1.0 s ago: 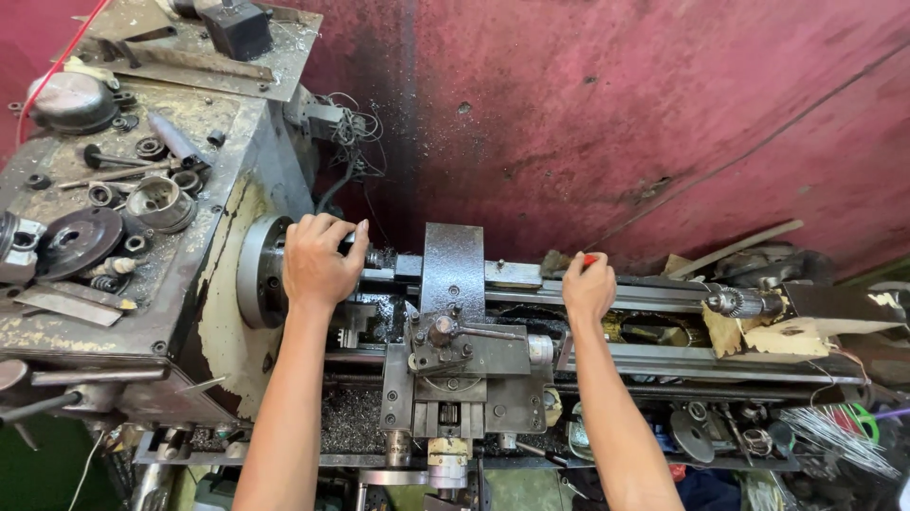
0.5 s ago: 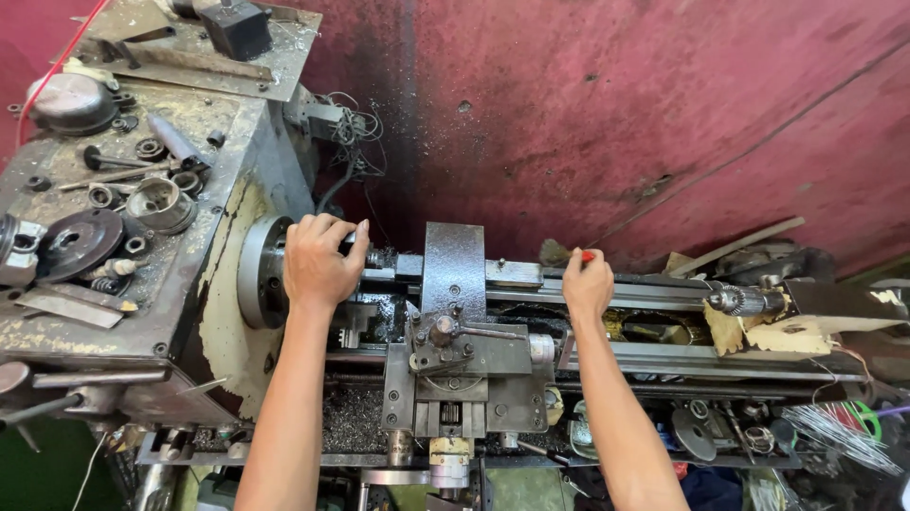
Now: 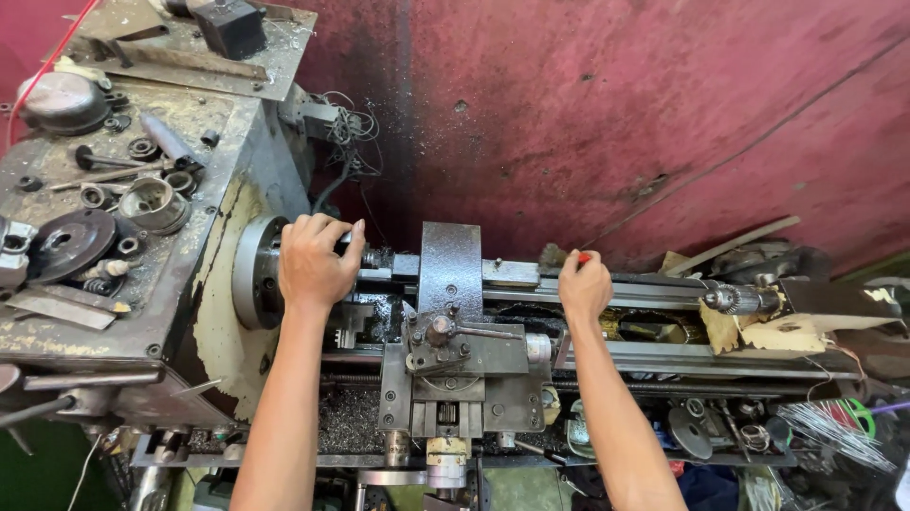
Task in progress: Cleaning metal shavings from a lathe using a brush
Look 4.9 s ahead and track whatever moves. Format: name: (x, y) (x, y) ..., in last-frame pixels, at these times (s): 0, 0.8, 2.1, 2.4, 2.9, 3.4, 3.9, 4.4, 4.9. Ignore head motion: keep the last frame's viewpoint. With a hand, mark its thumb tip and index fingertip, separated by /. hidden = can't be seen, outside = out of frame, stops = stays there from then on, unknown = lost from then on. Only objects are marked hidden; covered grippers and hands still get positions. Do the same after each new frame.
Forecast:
red-handled paintbrush: (570, 258) (554, 262) (549, 259) (570, 264) (541, 263) (569, 260) (565, 259) stops
right hand: (576, 254)/(578, 259) (564, 256)/(567, 262) (558, 253)/(559, 258) (572, 257)/(577, 261) (545, 258)/(548, 261) (574, 255)/(573, 263) (569, 255)/(570, 263) stops

